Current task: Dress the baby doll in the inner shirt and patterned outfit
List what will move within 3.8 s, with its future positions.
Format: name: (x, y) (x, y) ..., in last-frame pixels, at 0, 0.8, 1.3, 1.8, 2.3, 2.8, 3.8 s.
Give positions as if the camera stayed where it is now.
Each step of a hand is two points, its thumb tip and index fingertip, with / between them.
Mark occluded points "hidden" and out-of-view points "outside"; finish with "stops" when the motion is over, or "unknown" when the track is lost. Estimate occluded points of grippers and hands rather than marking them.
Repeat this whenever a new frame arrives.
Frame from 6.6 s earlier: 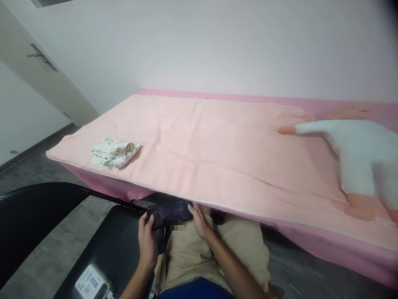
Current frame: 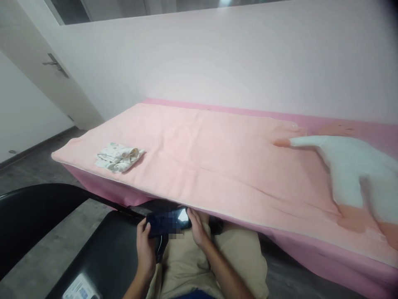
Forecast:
right hand: (188, 209)/(181, 204) (187, 208)/(182, 203) (190, 208)/(181, 203) (190, 208)/(183, 202) (191, 208)/(185, 201) (187, 211)/(182, 201) (171, 230)/(183, 203)

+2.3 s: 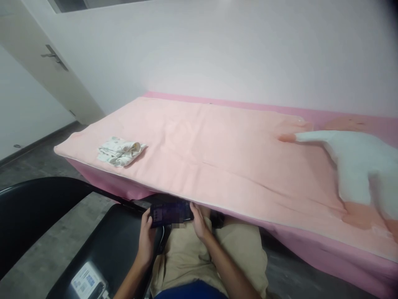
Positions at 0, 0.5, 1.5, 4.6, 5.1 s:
left hand: (151, 216)/(153, 208) (160, 210)/(155, 209) (160, 208)/(155, 208) (145, 212)/(155, 208) (146, 211)/(155, 208)
right hand: (192, 202)/(186, 195) (189, 205)/(184, 195) (173, 223)/(185, 198) (184, 213)/(183, 198) (190, 208)/(185, 198)

